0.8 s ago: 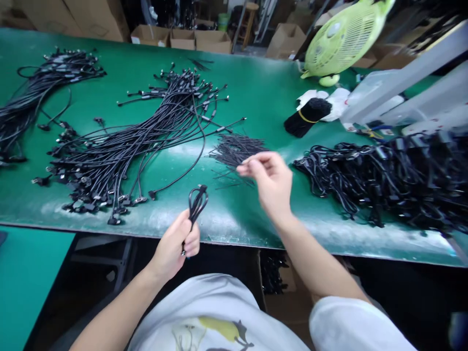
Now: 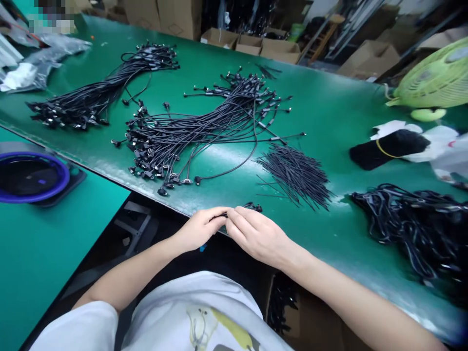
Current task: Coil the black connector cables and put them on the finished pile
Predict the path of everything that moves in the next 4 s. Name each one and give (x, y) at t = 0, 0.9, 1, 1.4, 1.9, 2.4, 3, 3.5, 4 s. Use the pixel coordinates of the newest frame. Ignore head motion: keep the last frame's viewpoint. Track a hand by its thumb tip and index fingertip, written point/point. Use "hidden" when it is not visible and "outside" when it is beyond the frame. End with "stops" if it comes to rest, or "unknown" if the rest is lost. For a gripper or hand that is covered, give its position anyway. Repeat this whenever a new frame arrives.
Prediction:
black connector cable: (233, 212) (230, 183) (229, 176) (233, 193) (224, 204) (224, 205) (240, 238) (378, 216) (452, 259)
black twist tie: hidden hidden hidden hidden (226, 203) (221, 212) hidden hidden hidden
left hand: (227, 216)/(237, 215) (229, 198)/(230, 179) (230, 196)/(230, 172) (232, 207)/(244, 220) (216, 212)/(231, 235) (222, 212)/(230, 208) (237, 241)/(233, 232) (231, 222)/(237, 206) (235, 236)/(242, 228)
right hand: (232, 224)/(228, 221) (234, 193)/(237, 204) (235, 187)/(237, 199) (237, 197)/(239, 207) (229, 203)/(233, 214) (224, 218)/(220, 225) (239, 246)/(249, 236) (376, 227)/(366, 229) (448, 264)/(449, 269)

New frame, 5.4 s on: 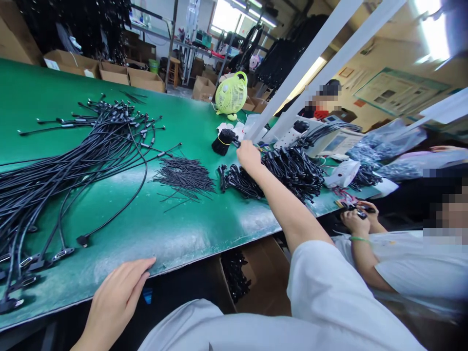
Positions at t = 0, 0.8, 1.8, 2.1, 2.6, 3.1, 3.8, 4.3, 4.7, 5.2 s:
black connector cable: (235, 142) (260, 199) hidden hidden hidden hidden hidden hidden hidden hidden
coiled black cable: hidden hidden hidden (284, 177) (262, 201) (263, 203) (265, 205) (283, 166) hidden hidden
left hand: (146, 275)/(153, 261) (147, 277)/(153, 260) (148, 275)/(153, 259) (146, 278)/(152, 260) (147, 275)/(153, 259) (147, 275)/(153, 258) (146, 274)/(153, 258) (147, 272)/(153, 257) (145, 273)/(153, 260) (96, 263)/(93, 243)
right hand: (229, 158)/(232, 151) (265, 202)/(262, 198) (249, 172)/(263, 163) (271, 178)/(277, 171) (270, 198)/(272, 194) unknown

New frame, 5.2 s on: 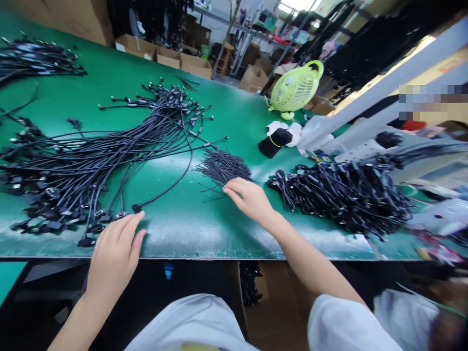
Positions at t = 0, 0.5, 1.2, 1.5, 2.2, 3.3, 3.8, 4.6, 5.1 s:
black connector cable: (192, 151) (191, 156) (184, 141) (176, 136) (173, 212) (140, 194) (156, 239) (170, 244) (179, 253)
left hand: (146, 233)/(146, 215) (150, 216)/(147, 208) (120, 243)/(123, 245) (70, 234)/(80, 241) (109, 270)/(126, 282) (81, 236)/(93, 227) (150, 248)/(161, 243) (157, 251)/(170, 262) (182, 278)/(184, 289)
right hand: (227, 187)/(223, 190) (177, 180)/(175, 183) (205, 71)/(207, 80) (220, 90)/(214, 98) (196, 206)/(198, 198) (225, 214)/(224, 210) (167, 295)/(182, 289) (183, 228)/(176, 248) (184, 231)/(178, 239)

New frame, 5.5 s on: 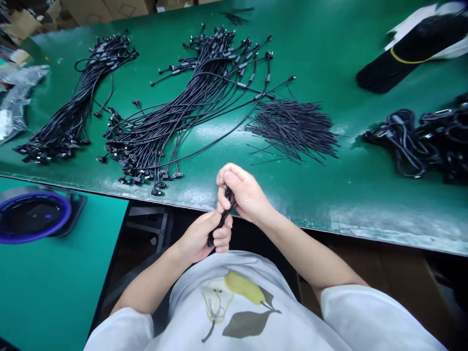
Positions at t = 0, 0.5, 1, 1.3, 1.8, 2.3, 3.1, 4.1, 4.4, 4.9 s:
black connector cable: (223, 214) (232, 221) (242, 207) (231, 178) (222, 175) (225, 181) (217, 188) (230, 202) (229, 207) (214, 183)
black twist tie: hidden hidden hidden hidden hidden (321, 131) (220, 191) hidden hidden (215, 187)
left hand: (222, 208)/(227, 225) (234, 220)/(230, 233) (247, 209)/(235, 222) (230, 179)/(230, 193) (226, 175)/(225, 188) (229, 184)/(230, 193) (215, 187)/(230, 181) (234, 206)/(239, 210) (236, 210)/(231, 216) (213, 179)/(227, 181)
right hand: (225, 168)/(224, 181) (238, 221)/(238, 220) (246, 212)/(251, 213) (321, 103)/(311, 110) (330, 112)/(323, 113) (320, 130)/(312, 129) (225, 190)/(222, 191) (235, 217)/(224, 210) (239, 216)/(236, 219) (219, 187)/(222, 193)

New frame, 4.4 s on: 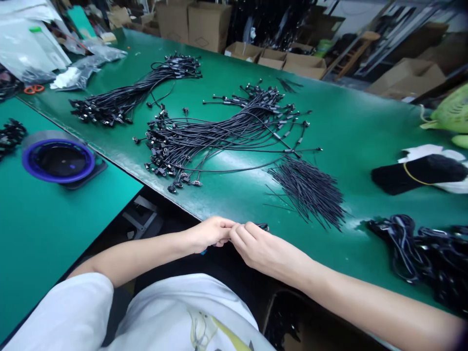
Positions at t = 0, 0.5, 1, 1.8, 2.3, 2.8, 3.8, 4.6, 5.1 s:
black connector cable: (238, 230) (232, 203) (221, 225) (230, 209) (317, 223) outside hidden hidden hidden
black connector cable: (245, 171) (245, 171) (245, 171) (245, 171) (245, 171) (247, 172) (222, 173) (210, 165) (224, 200)
black twist tie: hidden (231, 207) (224, 220) hidden hidden hidden hidden hidden hidden
left hand: (244, 236)/(235, 240) (234, 200)/(246, 207) (211, 190)/(241, 217) (233, 208)/(238, 206) (241, 221)/(243, 221) (207, 182)/(207, 180) (195, 173)/(202, 177) (178, 167)/(191, 167) (219, 198)/(221, 213)
right hand: (247, 242)/(238, 245) (236, 209)/(235, 216) (233, 221)/(234, 230) (237, 218)/(237, 239) (322, 221)/(301, 224) outside (256, 216)/(252, 217) (262, 221)/(245, 216) (240, 187)/(235, 198)

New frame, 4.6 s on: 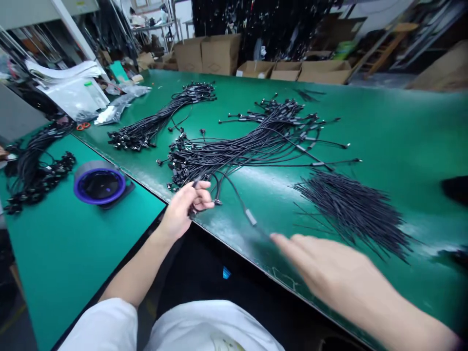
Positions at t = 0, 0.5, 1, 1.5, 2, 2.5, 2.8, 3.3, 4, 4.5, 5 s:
black connector cable: (230, 185) (248, 222) (265, 244) (264, 261) (270, 241) (277, 255) (283, 251) (276, 225) (276, 238) (270, 231) (257, 249)
black twist tie: hidden hidden hidden hidden hidden hidden hidden hidden (386, 212) (263, 231) hidden
left hand: (199, 189)/(211, 188) (242, 221)/(245, 236) (261, 258)/(249, 272) (268, 259)/(266, 277) (268, 245)/(262, 257) (276, 254)/(262, 265) (271, 246)/(264, 257) (269, 230)/(267, 242) (274, 244)/(271, 255) (271, 235)/(274, 231) (257, 247)/(268, 232)
right hand: (295, 248)/(273, 242) (264, 209)/(259, 220) (281, 229)/(268, 233) (280, 212)/(266, 227) (292, 245)/(274, 237) (284, 259)/(286, 264) (305, 238)/(302, 240) (390, 197)/(386, 200) (400, 212)/(387, 214) (273, 242)/(268, 241) (265, 256)/(260, 252)

